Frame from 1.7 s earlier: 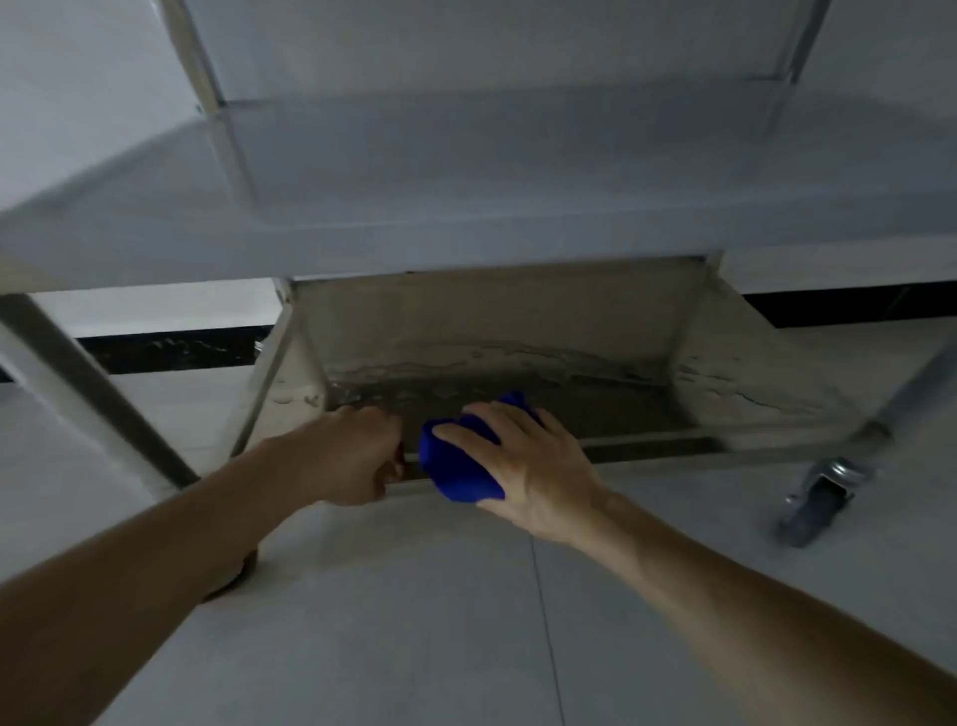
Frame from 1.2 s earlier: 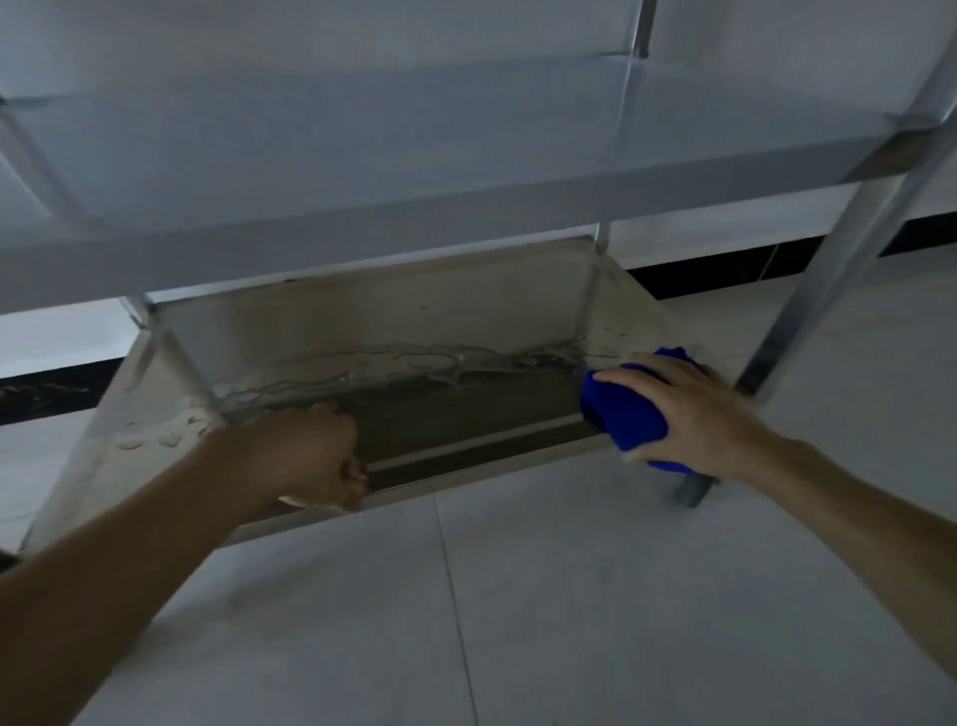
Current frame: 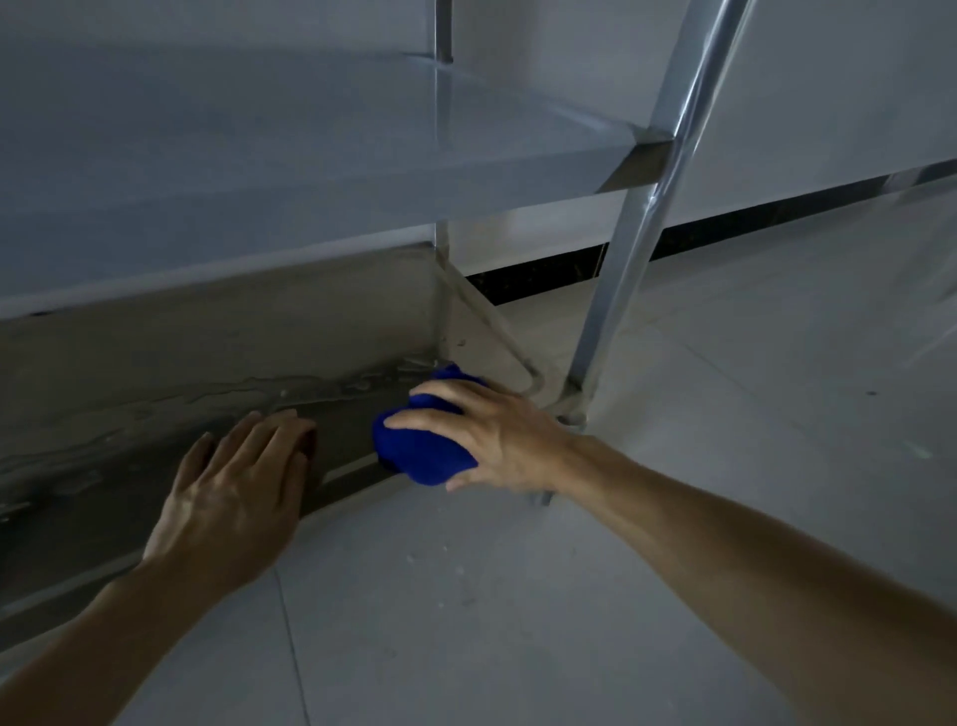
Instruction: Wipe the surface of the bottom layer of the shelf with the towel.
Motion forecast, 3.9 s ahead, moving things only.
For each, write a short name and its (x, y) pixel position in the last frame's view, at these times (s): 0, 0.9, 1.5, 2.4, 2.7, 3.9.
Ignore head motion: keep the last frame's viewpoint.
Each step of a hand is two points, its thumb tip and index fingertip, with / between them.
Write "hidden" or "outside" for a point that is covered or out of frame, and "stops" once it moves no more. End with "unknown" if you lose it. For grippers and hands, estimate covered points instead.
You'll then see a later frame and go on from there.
blue towel: (431, 430) (635, 222) (589, 382) (607, 397) (488, 362) (469, 352)
left hand: (299, 457)/(312, 432) (433, 488)/(454, 405) (413, 476)/(454, 407) (414, 474)/(437, 415) (345, 441)/(354, 417) (177, 433)/(187, 390)
right hand: (449, 490)/(400, 407) (619, 215)/(700, 131) (556, 381)/(610, 339) (579, 385)/(616, 329) (467, 352)/(480, 282) (442, 342)/(451, 310)

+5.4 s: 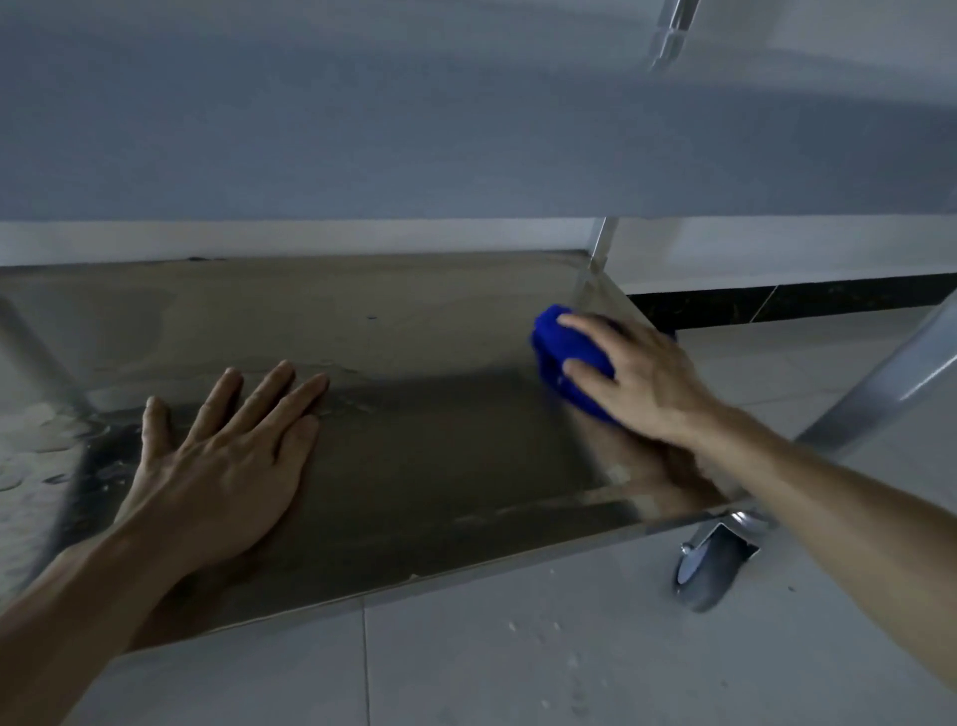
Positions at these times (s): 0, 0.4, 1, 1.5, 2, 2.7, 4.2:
blue towel: (576, 359) (550, 288) (573, 283) (416, 377) (492, 432) (420, 457) (326, 473)
left hand: (307, 411)/(317, 360) (302, 409)/(315, 355) (308, 402)/(318, 345) (308, 404)/(322, 348) (359, 376)/(373, 375) (342, 386)/(351, 382) (378, 494)/(400, 412)
right hand: (571, 363)/(567, 318) (506, 273)/(523, 251) (559, 278)/(569, 248) (392, 410)/(370, 353) (526, 344)/(481, 344) (515, 393)/(506, 379) (548, 415)/(542, 368)

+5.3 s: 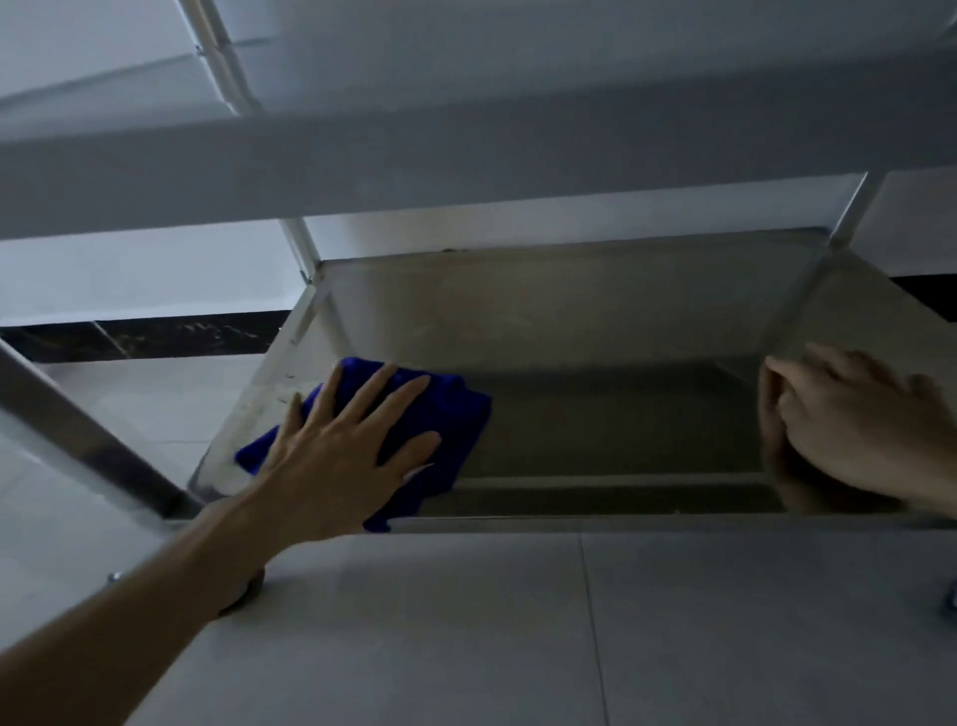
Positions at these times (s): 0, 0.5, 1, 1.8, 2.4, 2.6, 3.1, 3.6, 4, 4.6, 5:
blue towel: (381, 434) (315, 374) (335, 405) (432, 383) (418, 282) (571, 303) (465, 291) (584, 318) (558, 392) (308, 421) (607, 467)
left hand: (427, 463)/(426, 384) (382, 353)/(352, 321) (379, 386)/(354, 338) (457, 398)/(473, 354) (455, 274)/(441, 253) (603, 305)/(615, 273) (492, 282)/(483, 255) (602, 316)/(620, 283) (597, 409)/(611, 356) (346, 423)/(338, 369) (648, 432)/(625, 361)

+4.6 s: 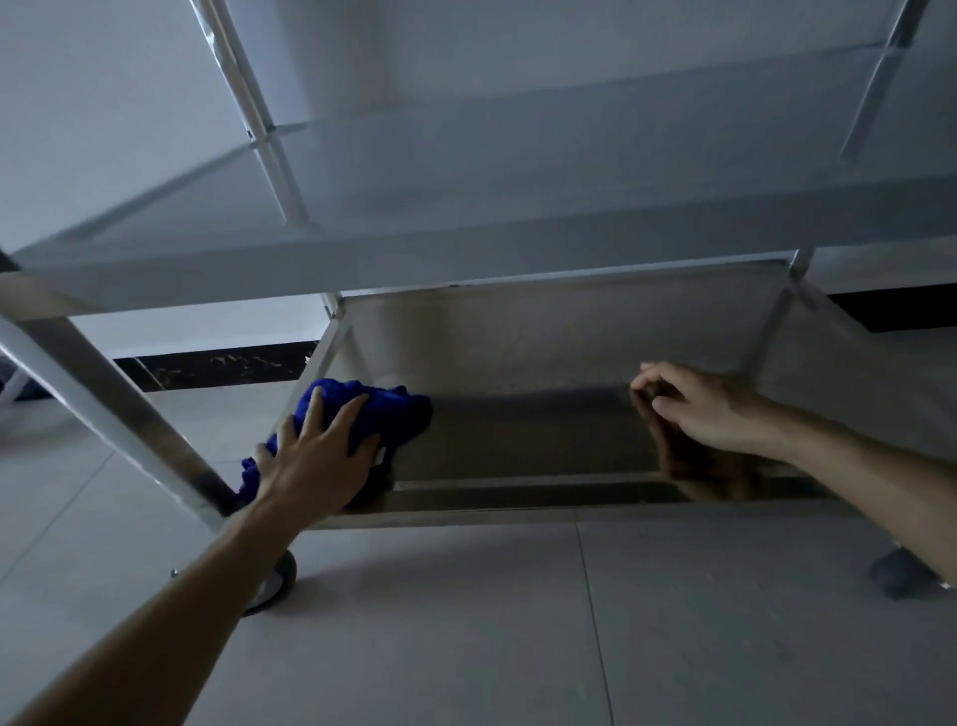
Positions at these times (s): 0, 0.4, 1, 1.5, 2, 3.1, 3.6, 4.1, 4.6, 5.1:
blue towel: (341, 434) (587, 458) (680, 451) (861, 436) (875, 463) (589, 470) (381, 488) (291, 484) (267, 532) outside
left hand: (373, 435)/(364, 391) (616, 428)/(599, 374) (504, 450)/(522, 434) (507, 448)/(520, 433) (533, 445)/(529, 410) (656, 529)/(698, 438) (460, 541)/(462, 431) (311, 550)/(342, 443) (289, 512)/(331, 449) unknown
right hand: (652, 397)/(629, 388) (686, 373)/(663, 370) (708, 471)/(702, 441) (890, 448)/(898, 425) (866, 526)/(833, 423) (839, 520)/(842, 437) (726, 480)/(743, 439) (529, 508)/(531, 446) (531, 516)/(524, 434) (495, 160)/(432, 225)

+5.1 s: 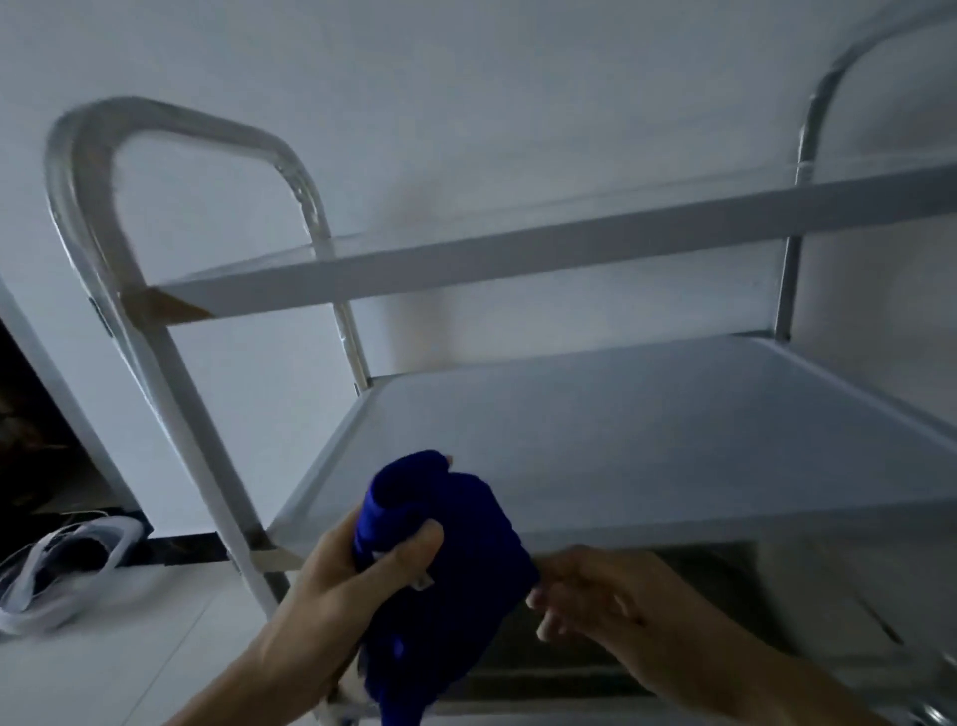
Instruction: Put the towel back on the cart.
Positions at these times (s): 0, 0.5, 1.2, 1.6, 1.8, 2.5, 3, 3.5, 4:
blue towel: (441, 569) (385, 52) hidden hidden hidden hidden hidden hidden hidden
left hand: (441, 544)/(442, 470) outside/(365, 28) unknown
right hand: (550, 586)/(522, 585) outside/(486, 23) unknown

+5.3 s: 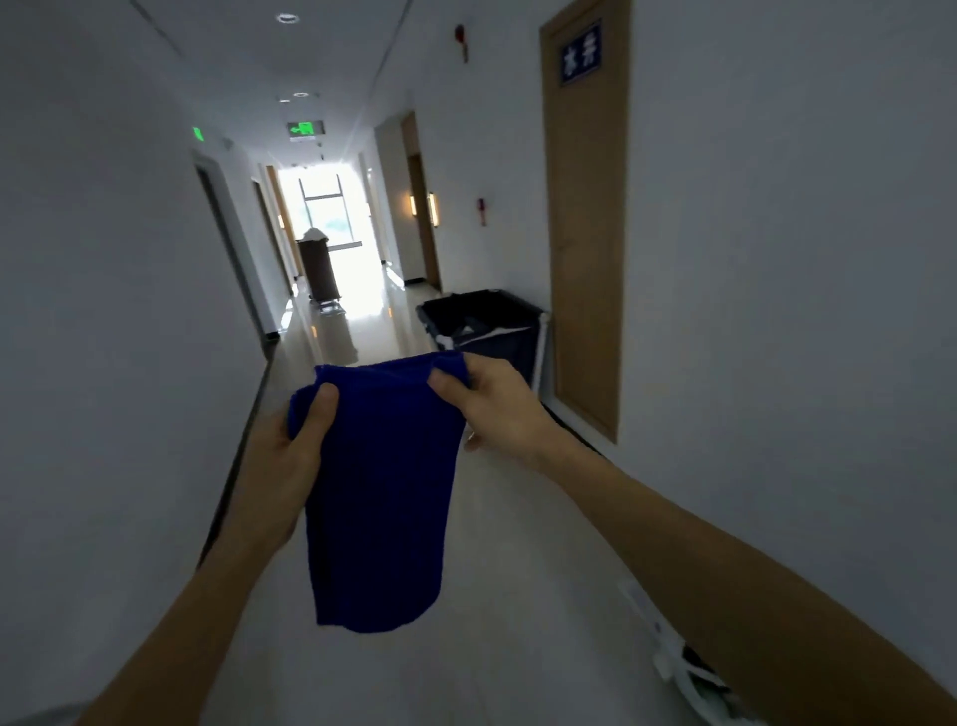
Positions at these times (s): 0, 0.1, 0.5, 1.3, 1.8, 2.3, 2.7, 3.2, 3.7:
blue towel: (381, 486) (460, 482) outside hidden outside outside outside outside outside
left hand: (330, 386)/(353, 415) (414, 370)/(434, 396) outside unknown
right hand: (433, 370)/(423, 372) (520, 361)/(506, 361) outside unknown

